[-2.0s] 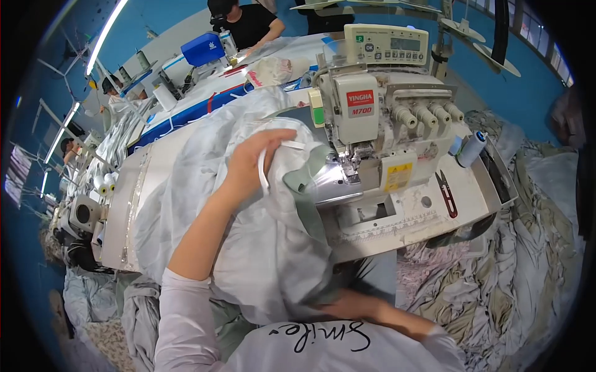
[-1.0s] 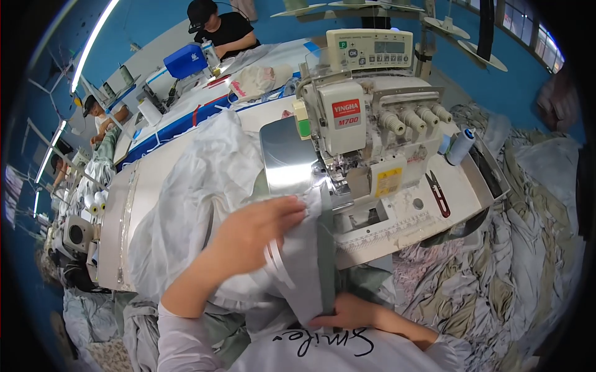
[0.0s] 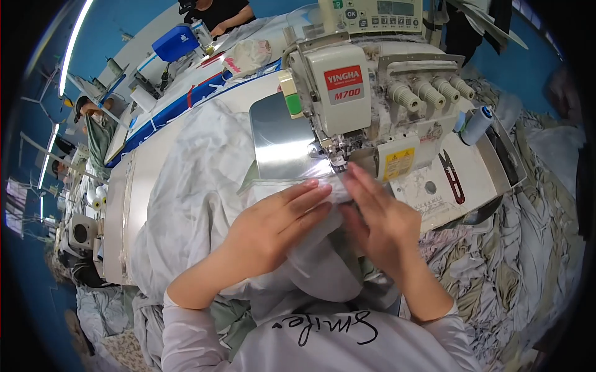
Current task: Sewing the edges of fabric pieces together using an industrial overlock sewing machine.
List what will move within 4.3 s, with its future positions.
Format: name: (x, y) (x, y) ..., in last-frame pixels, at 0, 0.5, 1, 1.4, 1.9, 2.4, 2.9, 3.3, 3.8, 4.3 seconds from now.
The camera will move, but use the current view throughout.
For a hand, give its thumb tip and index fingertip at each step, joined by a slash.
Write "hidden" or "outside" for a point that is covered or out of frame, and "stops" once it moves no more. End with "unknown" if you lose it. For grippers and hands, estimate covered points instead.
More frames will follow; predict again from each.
light gray and green fabric piece with white ties: (223, 200) (229, 199) (231, 200) (265, 233) (258, 218) (264, 231) (261, 239) (258, 238) (243, 225) (266, 211)
left hand: (296, 231)/(324, 203) (304, 228)/(334, 194) (302, 225)/(333, 193) (290, 181)/(312, 153) (247, 275)/(241, 263) (167, 277)/(166, 281) (124, 266)/(121, 265) (96, 205)/(86, 209) (61, 139)/(61, 133) (208, 210)/(190, 194)
right hand: (352, 210)/(351, 183) (345, 237)/(346, 224) (352, 232)/(349, 231) (351, 215)/(346, 214) (347, 210)/(344, 214) stops

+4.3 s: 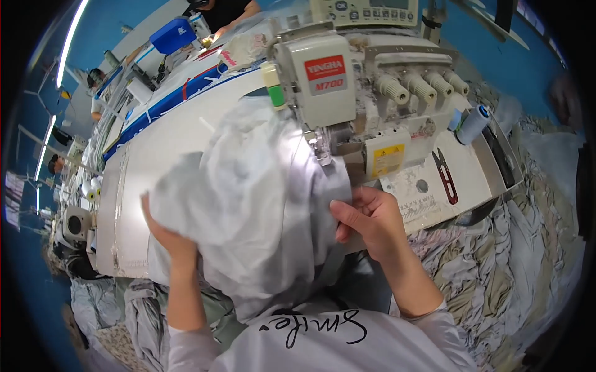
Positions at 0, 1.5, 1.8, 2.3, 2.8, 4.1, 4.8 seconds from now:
light gray and green fabric piece with white ties: (251, 205) (239, 251) (228, 251) (246, 227) (277, 218) (248, 224) (212, 183)
left hand: (195, 202)/(179, 186) (201, 311)/(195, 312) (154, 315)/(153, 310) (379, 330)/(400, 320) (265, 307)/(252, 286) (168, 256)/(159, 228) (94, 85)/(95, 70)
right hand: (333, 207)/(334, 207) (369, 218)/(342, 195) (347, 153)/(333, 145) (354, 167)/(344, 165) (359, 272)/(357, 272) (338, 199)/(341, 203) (336, 205)/(343, 206)

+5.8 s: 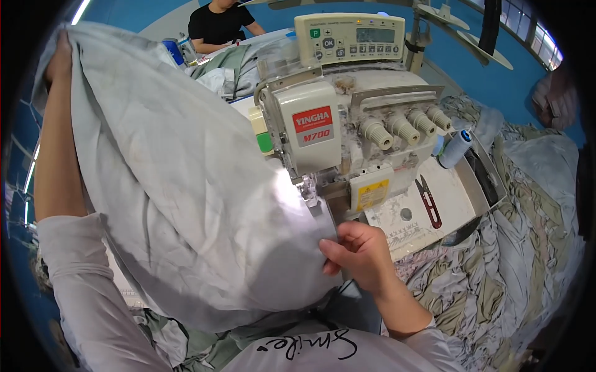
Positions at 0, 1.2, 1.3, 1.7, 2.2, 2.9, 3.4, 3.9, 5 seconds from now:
light gray and green fabric piece with white ties: (196, 181) (219, 212) (220, 213) (223, 214) (239, 205) (221, 209) (201, 182) (197, 181) (212, 200)
left hand: (66, 37)/(59, 56) (216, 272)/(210, 266) (210, 267)/(205, 260) (154, 180)/(151, 176) (200, 200)/(178, 161) (146, 105)/(131, 94) (125, 14)/(123, 17) unknown
right hand: (322, 247)/(329, 248) (325, 240)/(327, 237) (326, 240)/(328, 237) (326, 238)/(329, 239) (329, 235)/(334, 237) (328, 238)/(330, 239) (326, 241)/(336, 246) (323, 244)/(323, 243) (325, 240)/(325, 236)

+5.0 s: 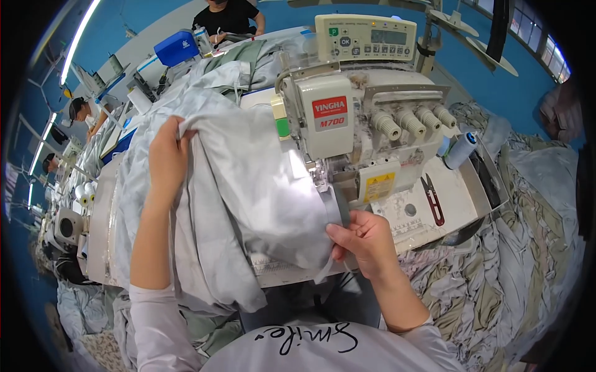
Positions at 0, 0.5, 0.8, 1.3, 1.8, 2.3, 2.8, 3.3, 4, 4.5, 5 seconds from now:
light gray and green fabric piece with white ties: (219, 186) (201, 184) (204, 183) (208, 176) (196, 172) (170, 181) (183, 215) (180, 219) hidden hidden hidden
light gray and green fabric piece with white ties: (237, 63) (237, 63) (237, 63) (237, 63) (237, 63) (237, 63) (237, 63) (237, 63) (237, 63) (237, 63) (213, 100)
left hand: (189, 131)/(183, 125) (302, 261)/(331, 214) (312, 235)/(330, 220) (299, 235)/(308, 229) (289, 207)/(307, 191) (274, 143)/(277, 141) (180, 167)/(180, 161) (199, 240)/(184, 227) unknown
right hand: (330, 229)/(330, 226) (333, 226)/(335, 232) (340, 231)/(350, 219) (340, 233)/(344, 225) (358, 230)/(374, 222) (283, 144)/(289, 78) (325, 201)/(349, 169) (257, 283)/(252, 281) (195, 325)/(189, 327) (233, 284)/(226, 282) (231, 275)/(226, 270)

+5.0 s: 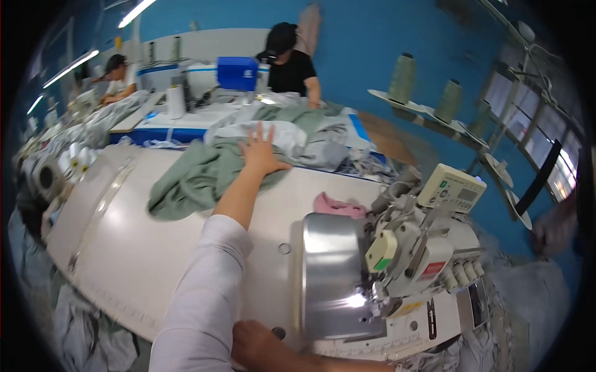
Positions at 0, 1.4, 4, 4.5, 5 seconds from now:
light gray and green fabric piece with white ties: (256, 149) outside hidden outside (276, 365)

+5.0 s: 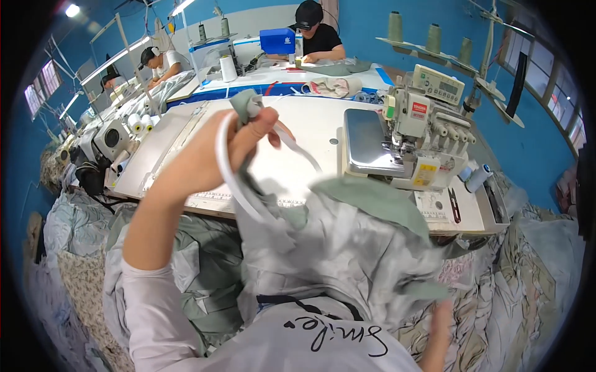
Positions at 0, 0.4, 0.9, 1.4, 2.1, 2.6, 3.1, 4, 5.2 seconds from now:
light gray and green fabric piece with white ties: (326, 237) (293, 232) (300, 265) (318, 269) (247, 217) (308, 175) (325, 180) (334, 189) (341, 188)
left hand: (278, 114)/(276, 134) (328, 122)/(325, 135) (380, 301)/(387, 296) (328, 282)/(331, 259) (54, 134)/(49, 135) (369, 170)/(376, 153) (381, 164)/(383, 163) (382, 163)/(384, 155) (359, 160)/(380, 155)
right hand: (444, 296)/(441, 289) (342, 277)/(343, 271) (346, 269)/(339, 265) (398, 266)/(389, 259) (391, 253)/(392, 239) (390, 161)/(385, 151) (408, 172)/(412, 171) (404, 186)/(409, 181) (388, 188)/(387, 193)

